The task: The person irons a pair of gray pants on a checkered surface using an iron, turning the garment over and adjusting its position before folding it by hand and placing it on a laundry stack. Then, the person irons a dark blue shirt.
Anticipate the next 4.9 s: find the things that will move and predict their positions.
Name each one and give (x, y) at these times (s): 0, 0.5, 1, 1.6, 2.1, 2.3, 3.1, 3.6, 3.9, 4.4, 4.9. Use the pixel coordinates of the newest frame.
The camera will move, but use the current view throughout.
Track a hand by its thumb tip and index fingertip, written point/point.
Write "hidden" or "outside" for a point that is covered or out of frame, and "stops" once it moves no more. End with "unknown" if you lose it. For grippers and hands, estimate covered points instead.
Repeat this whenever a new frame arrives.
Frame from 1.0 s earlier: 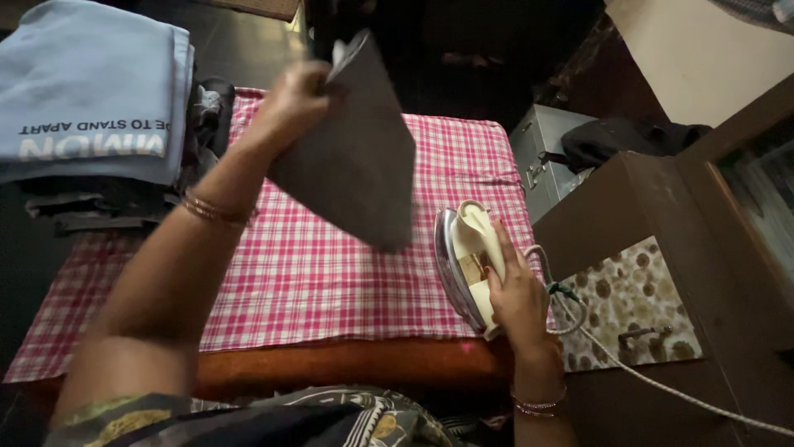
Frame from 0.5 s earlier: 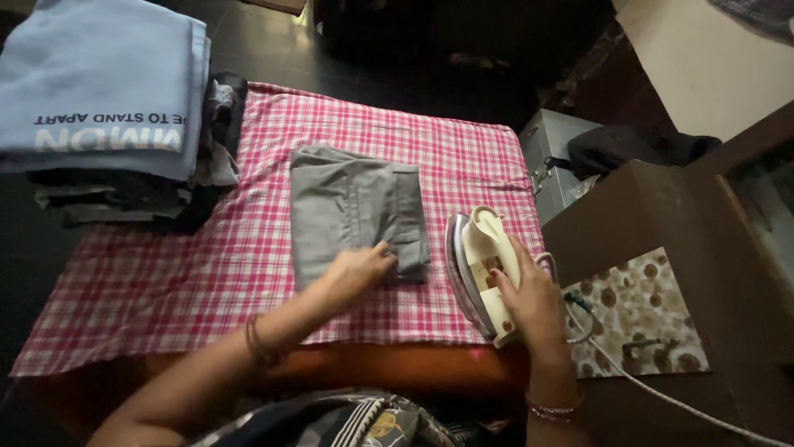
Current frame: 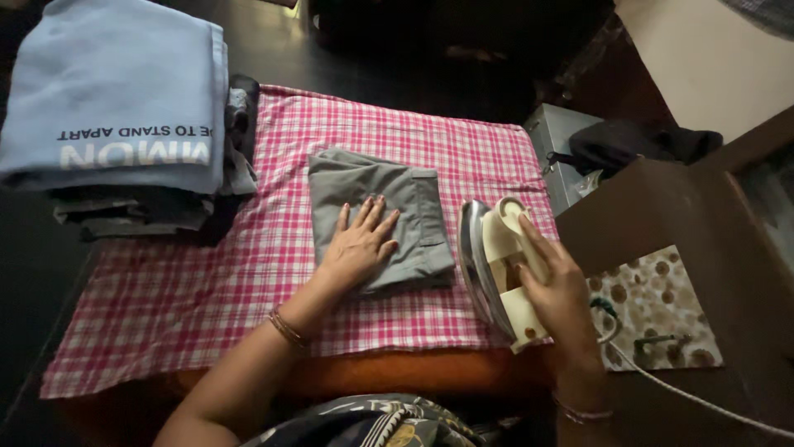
cream clothes iron: (504, 271) (405, 218) (404, 229) (371, 189) (376, 211) (376, 184) (366, 205) (353, 222) (354, 219) (368, 200) (353, 243)
dark blue shirt: hidden hidden hidden hidden hidden hidden hidden hidden (733, 138) (512, 173) (496, 158)
left hand: (395, 243)/(395, 210) (365, 222)/(353, 191) (351, 215)/(334, 183) (336, 184)/(339, 162) (386, 189)/(373, 151) (388, 158)/(369, 120) (372, 178)/(365, 138) (355, 206)/(349, 162) (353, 207)/(347, 169) (369, 184)/(361, 149) (349, 232)/(341, 190)
right hand: (521, 269)/(523, 216) (417, 212)/(412, 172) (410, 230)/(399, 180) (365, 157)/(382, 128) (633, 245)/(660, 203) (608, 230)/(635, 196) (564, 207)/(578, 184) (650, 203)/(665, 184) (656, 163)/(665, 149) (584, 175)/(591, 147) (484, 206)/(488, 154)

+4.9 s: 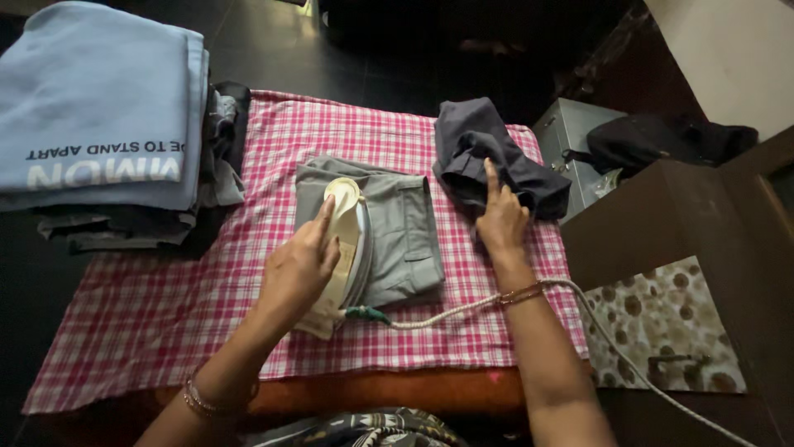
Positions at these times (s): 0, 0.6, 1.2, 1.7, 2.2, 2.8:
cream clothes iron: (337, 256) (354, 242) (355, 240) (373, 192) (367, 191) (427, 263)
dark blue shirt: (494, 164) (764, 312) (755, 308) (730, 308) stops
left hand: (333, 245)/(326, 201) (359, 229)/(354, 183) (359, 227)/(352, 179) (382, 158)/(359, 128) (349, 211)/(337, 182) (346, 217)/(333, 182)
right hand: (484, 213)/(489, 158) (688, 281)/(710, 261) (732, 321)/(751, 300) (417, 231)/(424, 188) (371, 194)/(367, 137) (453, 281)/(449, 222)

